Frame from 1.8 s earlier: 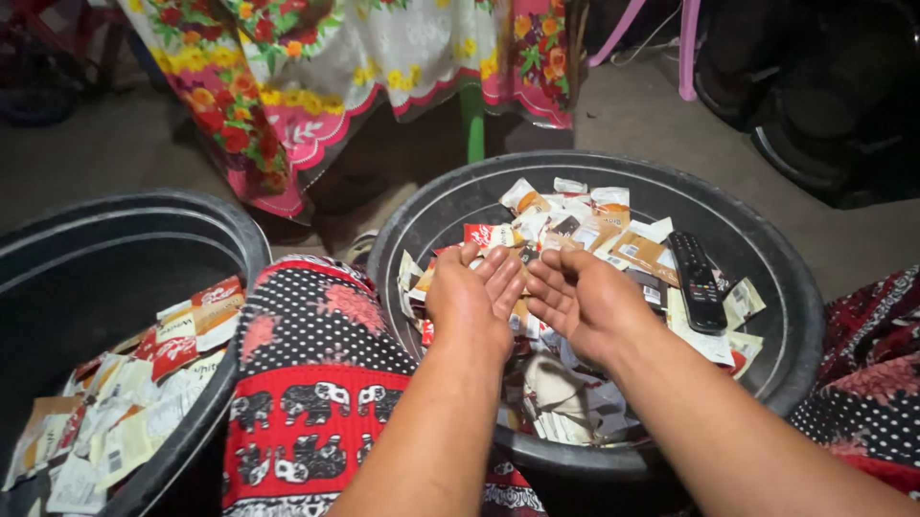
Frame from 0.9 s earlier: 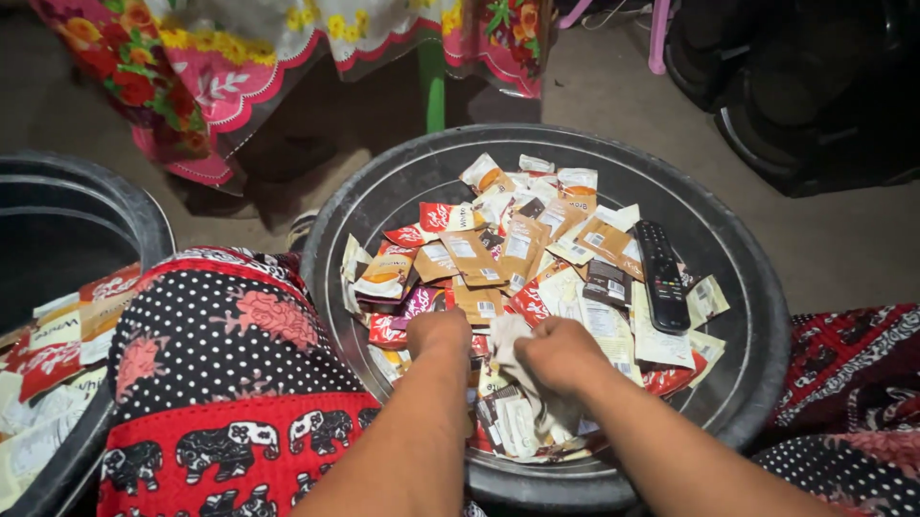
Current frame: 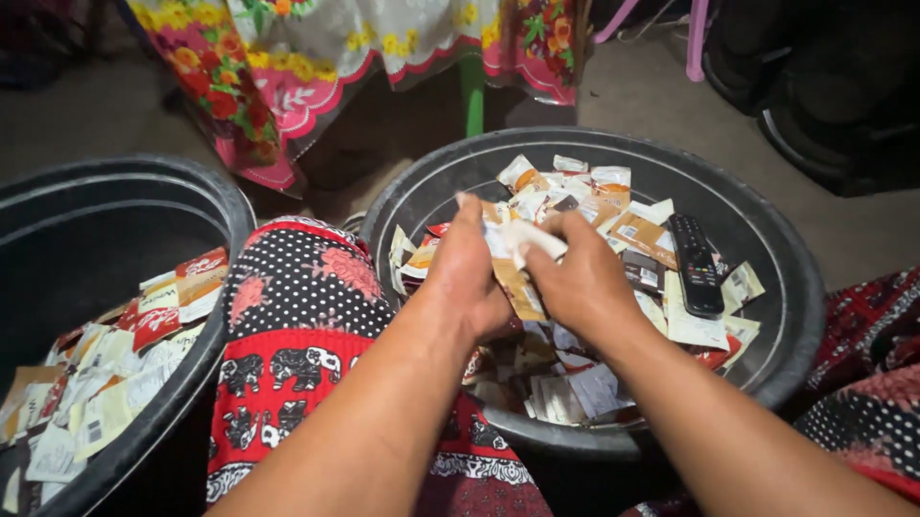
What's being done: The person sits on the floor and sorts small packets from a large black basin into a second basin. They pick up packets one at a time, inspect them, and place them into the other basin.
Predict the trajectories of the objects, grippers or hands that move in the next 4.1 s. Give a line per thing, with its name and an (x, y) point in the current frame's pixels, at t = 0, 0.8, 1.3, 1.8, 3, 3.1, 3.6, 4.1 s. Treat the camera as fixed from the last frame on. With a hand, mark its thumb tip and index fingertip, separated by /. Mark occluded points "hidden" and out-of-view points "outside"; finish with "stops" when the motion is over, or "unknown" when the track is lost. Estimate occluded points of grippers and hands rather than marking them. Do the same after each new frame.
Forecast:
white wiping cloth: (532, 241) (485, 272) (489, 265) (510, 241) (491, 229) (493, 219) (508, 252) (500, 265)
red and tan Cafe Gusto Brown sachet: (512, 273) (491, 282) (493, 287) (506, 284) (517, 303) (523, 302) (503, 285) (500, 283)
left hand: (474, 203)/(541, 210) (453, 233)/(518, 234) (455, 222)/(513, 223) (459, 220)/(510, 214) (456, 217)/(536, 215) (469, 216)/(538, 210) (462, 217)/(515, 219) (464, 217)/(508, 213)
right hand: (525, 246)/(544, 227) (488, 280)/(482, 259) (496, 274)/(494, 246) (513, 246)/(518, 222) (505, 242)/(500, 216) (507, 226)/(505, 203) (521, 263)/(521, 239) (511, 273)/(508, 246)

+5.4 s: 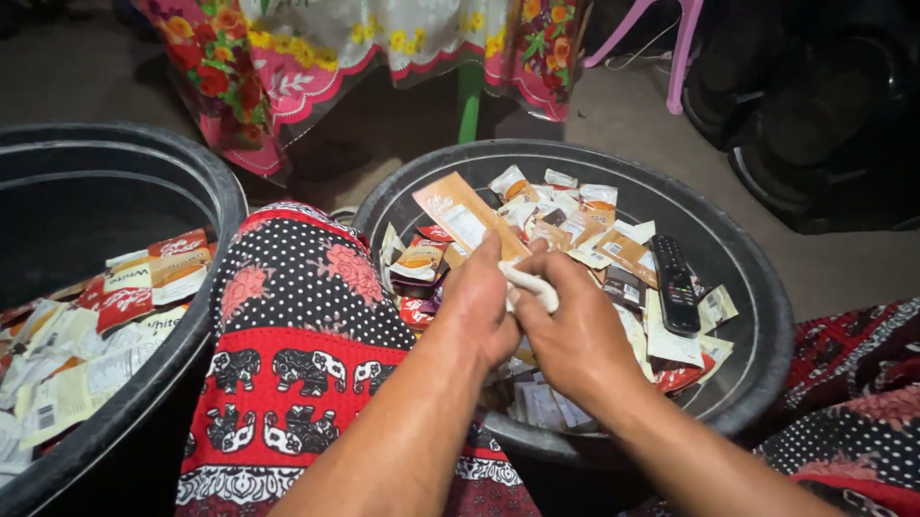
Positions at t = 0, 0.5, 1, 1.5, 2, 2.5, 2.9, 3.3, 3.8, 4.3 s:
white wiping cloth: (529, 286) (561, 277) (560, 260) (554, 261) (551, 279) (521, 295) (530, 268) (552, 255) (558, 242) (553, 245)
red and tan Cafe Gusto Brown sachet: (469, 223) (489, 228) (514, 255) (492, 248) (515, 261) (494, 247) (524, 275) (539, 295) (543, 303) (532, 280)
left hand: (486, 241)/(522, 237) (519, 236)/(516, 237) (495, 226)/(565, 232) (461, 216)/(539, 213) (498, 223)/(553, 236) (462, 220)/(522, 230) (487, 227)/(557, 238) (514, 228)/(582, 247) (537, 239)/(579, 250) (518, 238)/(544, 225)
right hand: (517, 284)/(523, 265) (547, 271)/(558, 256) (546, 261)/(553, 241) (546, 269)/(553, 252) (541, 294)/(544, 268) (511, 304)/(512, 281) (529, 281)/(533, 252) (545, 262)/(546, 237) (548, 249)/(553, 225) (549, 258)/(560, 230)

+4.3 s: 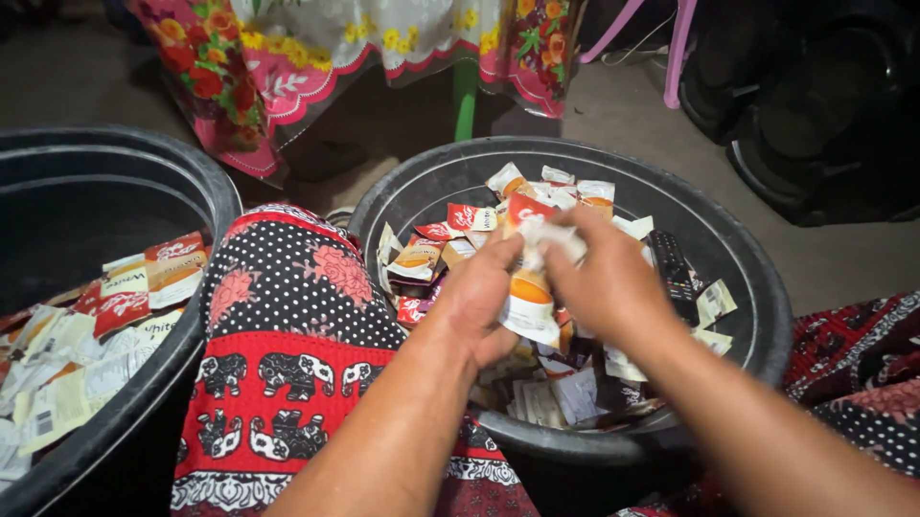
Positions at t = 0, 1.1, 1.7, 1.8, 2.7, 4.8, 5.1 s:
white wiping cloth: (551, 240) (556, 227) (582, 357) (582, 357) hidden (554, 376) (542, 347)
red and tan Cafe Gusto Brown sachet: (530, 276) (541, 299) (512, 262) (512, 268) (225, 251) (120, 318) (120, 318)
purple and dark brown Clasico sachet: (428, 297) (428, 297) (428, 297) (428, 297) (428, 297) (428, 297) (484, 238)
left hand: (516, 233)/(542, 219) (541, 274)/(553, 232) (499, 233)/(501, 216) (495, 234)/(493, 217) (134, 247)/(169, 231) (457, 345)/(458, 329) (443, 340)/(452, 324)
right hand: (547, 253)/(558, 224) (548, 231)/(550, 210) (560, 269)/(568, 262) (544, 250)/(525, 265) (229, 239)/(223, 243) (550, 367)/(558, 349) (532, 332)/(546, 332)

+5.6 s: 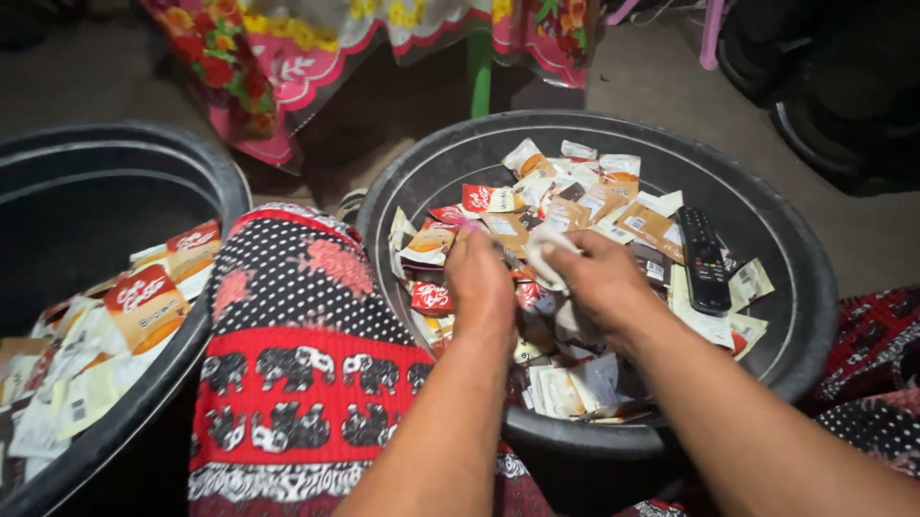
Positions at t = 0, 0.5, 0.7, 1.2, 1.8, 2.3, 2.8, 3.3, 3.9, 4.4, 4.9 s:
white wiping cloth: (555, 273) (555, 262) (496, 286) (522, 279) (522, 265) (556, 251) (571, 245) (565, 228) (524, 258) (555, 240) (575, 221)
purple and dark brown Clasico sachet: (482, 241) (535, 280) (482, 254) (473, 261) (524, 274) (513, 262) (530, 269) (542, 318) (525, 313) (529, 316) (538, 320)
left hand: (480, 240)/(501, 246) (497, 259)/(532, 260) (457, 249)/(497, 252) (463, 254)/(480, 240) (476, 242)/(532, 237) (493, 242)/(535, 229) (501, 252)/(546, 242) (524, 247)/(571, 258) (522, 271)/(550, 243) (536, 303)/(548, 240) (537, 315)/(554, 253)
right hand: (548, 252)/(543, 247) (543, 261)/(550, 244) (499, 304)/(495, 284) (521, 297)/(528, 277) (520, 272)/(519, 247) (550, 259)/(547, 238) (569, 253)/(565, 236) (564, 241)/(568, 216) (538, 276)/(533, 245) (555, 251)/(562, 218) (562, 239)/(564, 220)

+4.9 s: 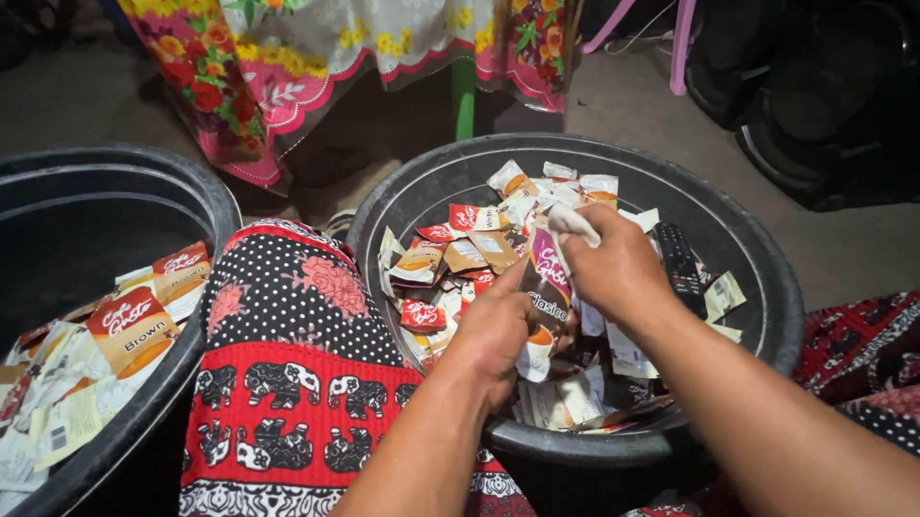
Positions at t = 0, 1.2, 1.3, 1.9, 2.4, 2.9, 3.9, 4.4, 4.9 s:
white wiping cloth: (571, 224) (540, 331) (540, 329) (535, 270) (537, 278) (522, 282) (509, 289) (558, 251) (534, 269)
purple and dark brown Clasico sachet: (545, 302) (509, 277) (505, 275) (515, 274) (494, 272) (481, 266) (509, 267) (539, 320) (530, 335)
left hand: (534, 313)/(550, 255) (495, 290)/(467, 257) (497, 280)/(479, 251) (493, 256)/(534, 252) (460, 255)/(499, 239) (460, 254)/(495, 245) (459, 247)/(537, 267) (493, 254)/(559, 265) (490, 259)/(546, 265)
right hand: (558, 242)/(560, 224) (531, 288)/(515, 297) (527, 281)/(510, 281) (526, 279)/(533, 258) (519, 295)/(523, 275) (515, 304)/(517, 271) (494, 305)/(492, 286) (545, 263)/(551, 246) (529, 285)/(541, 255)

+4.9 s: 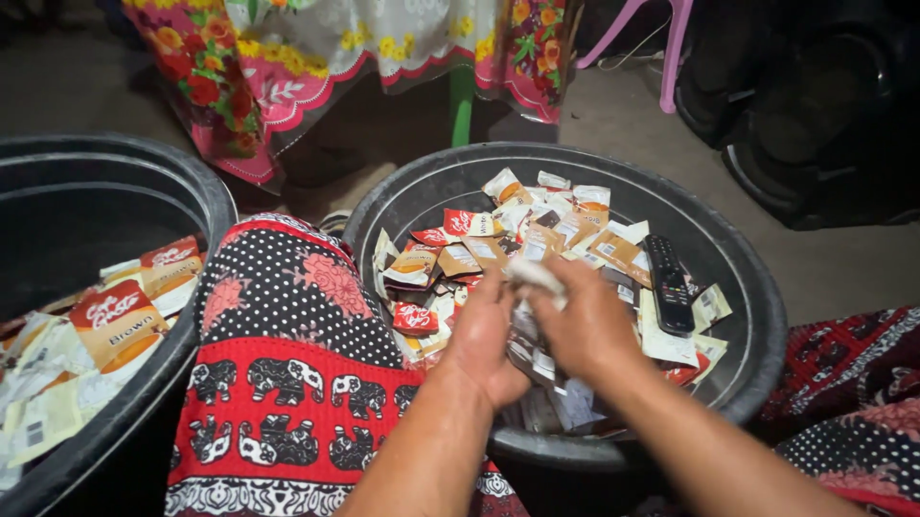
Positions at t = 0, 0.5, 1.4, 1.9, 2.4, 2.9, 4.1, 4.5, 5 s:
white wiping cloth: (536, 277) (523, 289) (546, 270) (551, 262) (552, 265) (548, 275) (554, 275) (548, 282) (546, 278)
purple and dark brown Clasico sachet: (530, 342) (524, 343) (551, 364) (547, 359) (549, 359) (544, 361) (526, 298) (513, 289) (489, 287)
left hand: (492, 266)/(548, 273) (480, 271)/(540, 276) (518, 278)/(557, 277) (519, 273)/(548, 271) (523, 278)/(552, 274) (518, 279)/(546, 276) (512, 272)/(538, 269) (497, 264)/(526, 269) (467, 267)/(499, 258)
right hand: (531, 293)/(543, 263) (522, 310)/(522, 293) (545, 283)/(541, 262) (547, 275)/(552, 259) (551, 276)/(551, 259) (546, 285)/(551, 263) (544, 287)/(557, 268) (541, 294)/(548, 277) (535, 292)/(542, 276)

